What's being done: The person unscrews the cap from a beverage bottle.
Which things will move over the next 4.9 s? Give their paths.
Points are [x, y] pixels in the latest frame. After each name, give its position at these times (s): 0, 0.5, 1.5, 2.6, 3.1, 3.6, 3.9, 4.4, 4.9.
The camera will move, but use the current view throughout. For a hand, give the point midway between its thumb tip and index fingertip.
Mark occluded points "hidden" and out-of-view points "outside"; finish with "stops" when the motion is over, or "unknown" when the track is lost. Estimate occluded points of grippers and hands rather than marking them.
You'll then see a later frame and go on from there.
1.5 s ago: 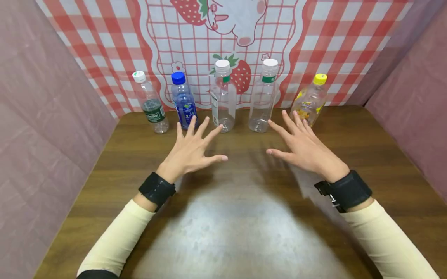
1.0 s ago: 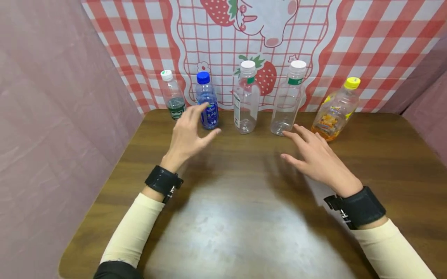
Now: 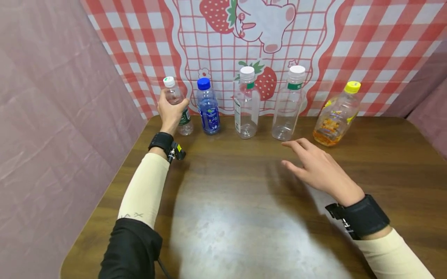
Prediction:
small clear bottle with dark green label: [179, 109] [178, 116] [245, 147] [249, 143] [256, 147] [252, 146] [254, 145] stops
small white cap with green logo: [169, 81] [169, 87] [283, 140] [288, 132] [287, 139] [291, 132] [290, 130] [285, 127] [284, 127]
left hand: [186, 94] [186, 100] [269, 145] [272, 143] [275, 152] [274, 144] stops
right hand: [286, 153] [289, 152] [294, 135] [294, 138] [293, 144] [293, 137] [291, 133] [288, 131] [283, 129]

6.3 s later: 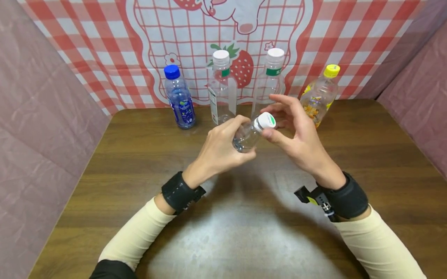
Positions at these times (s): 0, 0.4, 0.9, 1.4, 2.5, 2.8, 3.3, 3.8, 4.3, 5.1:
small clear bottle with dark green label: [237, 141] [237, 141] [236, 141] [237, 140] [236, 141] [235, 141] [231, 129] [231, 129] [233, 128] [141, 104]
small white cap with green logo: [267, 121] [267, 123] [267, 123] [266, 123] [265, 123] [275, 119] [263, 158] [251, 180] [250, 183] [253, 184]
left hand: [256, 138] [255, 137] [254, 137] [253, 137] [254, 137] [254, 137] [246, 126] [246, 125] [249, 127] [147, 82]
right hand: [267, 114] [273, 121] [268, 123] [266, 120] [267, 125] [277, 124] [263, 160] [252, 184] [250, 185] [266, 155]

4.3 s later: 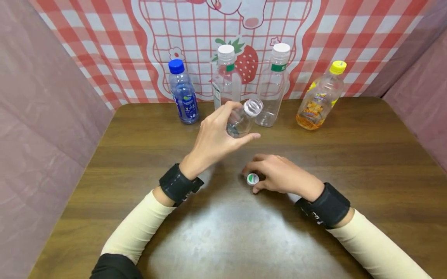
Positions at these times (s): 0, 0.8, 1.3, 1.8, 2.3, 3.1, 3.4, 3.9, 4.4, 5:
small clear bottle with dark green label: [237, 124] [146, 99] [152, 96] stops
blue plastic bottle: [184, 95] [184, 95] [184, 95] [184, 95] [184, 95] [187, 100] [197, 114] [240, 130] [247, 140] [249, 143]
blue bottle cap: [176, 66] [176, 66] [176, 66] [176, 66] [176, 66] [176, 69] [194, 83] [257, 113] [279, 129] [287, 137]
left hand: [253, 123] [151, 77] [157, 81] [156, 83] [189, 74] [192, 81] [208, 97] [255, 121] [272, 134] [273, 140]
right hand: [253, 181] [269, 152] [268, 156] [268, 155] [269, 159] [270, 158] [274, 145] [283, 129] [281, 136] [289, 139]

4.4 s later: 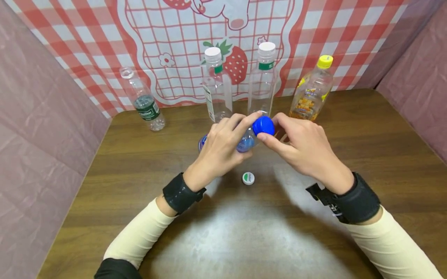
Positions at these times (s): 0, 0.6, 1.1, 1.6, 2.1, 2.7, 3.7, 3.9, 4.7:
blue plastic bottle: [235, 139] [238, 143] [237, 142] [239, 144] [244, 154] [236, 147] [241, 148] [240, 145] [236, 141]
blue bottle cap: [263, 127] [271, 134] [268, 132] [270, 134] [268, 141] [273, 135] [266, 132] [262, 130] [263, 127]
left hand: [261, 132] [263, 138] [261, 138] [262, 141] [262, 152] [259, 145] [261, 144] [259, 140] [256, 137]
right hand: [268, 134] [276, 136] [271, 133] [272, 136] [270, 142] [276, 138] [273, 134] [278, 128] [264, 123]

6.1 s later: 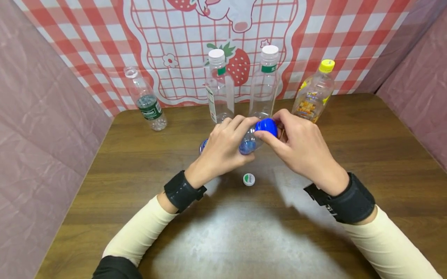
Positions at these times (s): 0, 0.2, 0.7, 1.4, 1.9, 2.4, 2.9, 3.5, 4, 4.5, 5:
blue plastic bottle: [237, 142] [237, 142] [236, 142] [238, 142] [240, 142] [242, 137] [239, 133] [202, 116] [186, 98] stops
blue bottle cap: [266, 129] [265, 129] [265, 129] [269, 130] [278, 131] [274, 170] [270, 175] stops
left hand: [259, 138] [258, 139] [258, 138] [261, 139] [262, 139] [255, 132] [252, 129] [214, 103] [192, 80] [188, 82] [215, 85]
right hand: [269, 131] [266, 130] [264, 127] [273, 131] [280, 130] [275, 171] [270, 179] [275, 165] [282, 161] [284, 158] [285, 149]

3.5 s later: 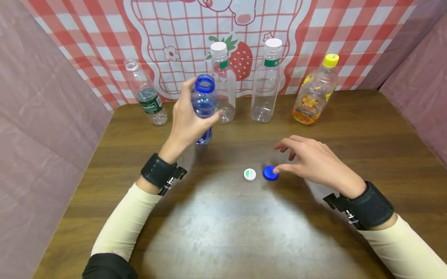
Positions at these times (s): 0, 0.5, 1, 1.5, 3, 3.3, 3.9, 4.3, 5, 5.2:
blue plastic bottle: [204, 110] [187, 92] stops
tall clear bottle with green neck label: [223, 86] [223, 86] [223, 86] [223, 86] [237, 120] [248, 123] [244, 126] [250, 126] stops
wide plain white cap: [219, 49] [219, 49] [219, 49] [219, 49] [255, 85] [277, 96] [278, 98] [279, 98] [281, 97] [283, 98]
left hand: [216, 98] [194, 74] [189, 76] [217, 79] [252, 113] [264, 120] [260, 120] [264, 123] stops
right hand: [277, 161] [284, 157] [286, 154] [287, 145] [284, 115] [272, 99] [272, 95] [273, 95] [280, 100] [281, 99]

